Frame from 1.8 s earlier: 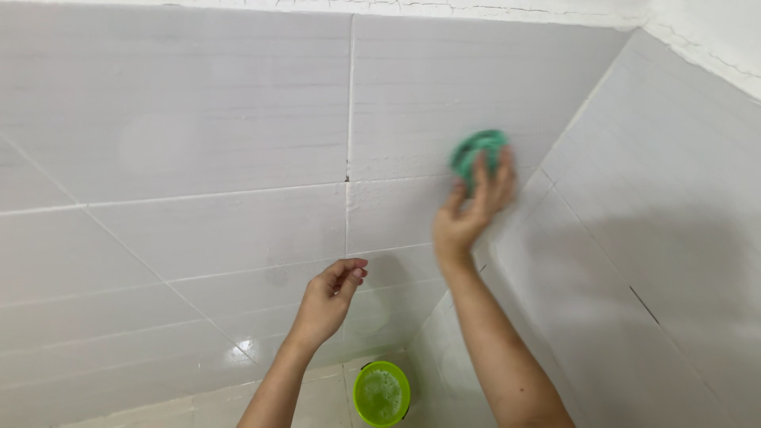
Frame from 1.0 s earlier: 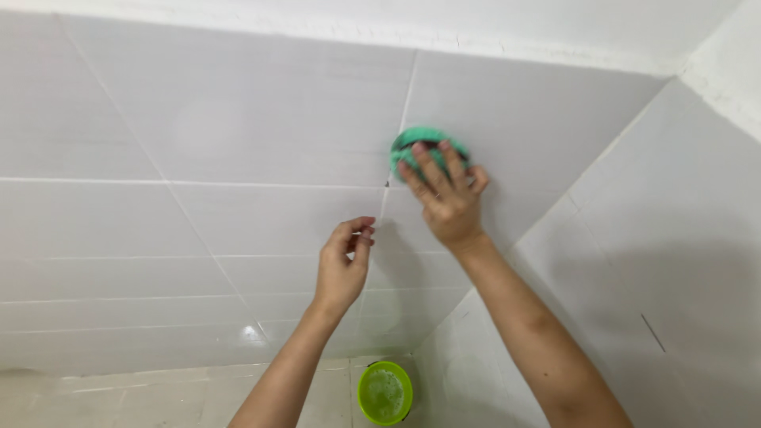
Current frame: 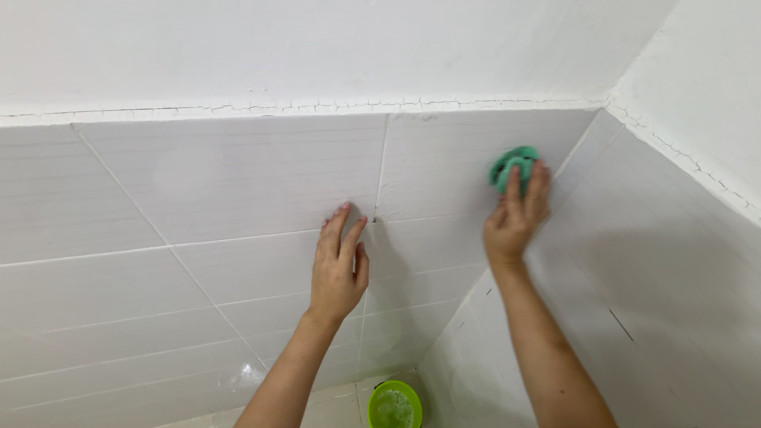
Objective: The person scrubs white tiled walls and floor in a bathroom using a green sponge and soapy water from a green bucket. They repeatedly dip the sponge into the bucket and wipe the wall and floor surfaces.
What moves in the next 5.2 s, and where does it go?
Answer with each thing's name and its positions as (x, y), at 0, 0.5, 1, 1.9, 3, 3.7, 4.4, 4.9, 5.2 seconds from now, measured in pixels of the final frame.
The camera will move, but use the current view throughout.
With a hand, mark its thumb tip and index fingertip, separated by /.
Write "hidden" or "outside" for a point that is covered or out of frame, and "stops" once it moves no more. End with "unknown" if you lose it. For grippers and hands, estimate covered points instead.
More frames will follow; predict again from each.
green sponge: (514, 170) (402, 172) (567, 137) (511, 126) (549, 134) (524, 212) (564, 155) (488, 239) (489, 191)
left hand: (357, 245)/(363, 219) (364, 251)/(359, 211) (363, 251)/(352, 209) (367, 251)/(352, 210) (371, 250)/(336, 212) (373, 251)/(340, 210) (370, 250)/(347, 206) (371, 268)/(369, 236) (346, 274)/(341, 244)
right hand: (504, 196)/(510, 167) (406, 206)/(393, 174) (547, 157)/(588, 125) (493, 155)/(520, 120) (532, 171)/(558, 127) (505, 218)/(543, 198) (541, 168)/(581, 139) (470, 244)/(501, 230) (470, 203)/(497, 182)

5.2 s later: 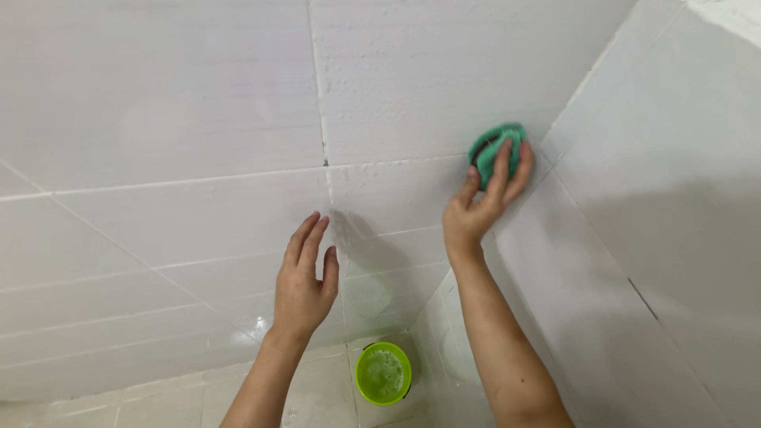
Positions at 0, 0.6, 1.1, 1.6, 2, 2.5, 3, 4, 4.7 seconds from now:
green sponge: (497, 153) (388, 208) (411, 157) (399, 225) (451, 168) (368, 247) (478, 220) (499, 203) (416, 290)
left hand: (332, 251)/(325, 218) (307, 255)/(301, 226) (296, 260)/(293, 234) (292, 263)/(290, 237) (290, 264)/(292, 241) (298, 268)/(300, 243) (303, 270)/(305, 246) (333, 279)/(335, 254) (330, 302)/(329, 280)
right hand: (475, 169)/(506, 143) (392, 229)/(372, 214) (421, 194)/(403, 160) (409, 242)/(388, 234) (460, 193)/(464, 166) (368, 263)/(354, 251) (466, 227)/(500, 215) (480, 205)/(519, 193) (430, 279)/(418, 283)

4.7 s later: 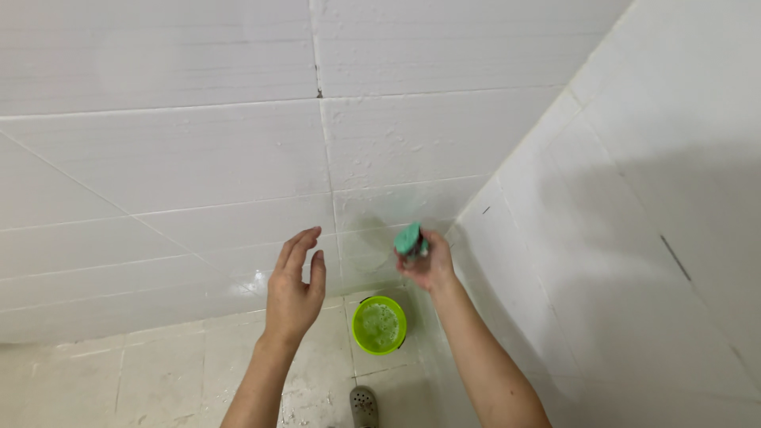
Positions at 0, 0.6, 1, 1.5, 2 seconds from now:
green sponge: (410, 241) (419, 306) (419, 314) (386, 343) outside
left hand: (319, 254)/(317, 231) (325, 286)/(324, 263) (304, 296)/(305, 275) (263, 311)/(264, 287) outside
right hand: (424, 231)/(412, 235) (423, 298)/(423, 303) (416, 316)/(426, 307) (417, 297)/(424, 288) (496, 240)/(538, 219)

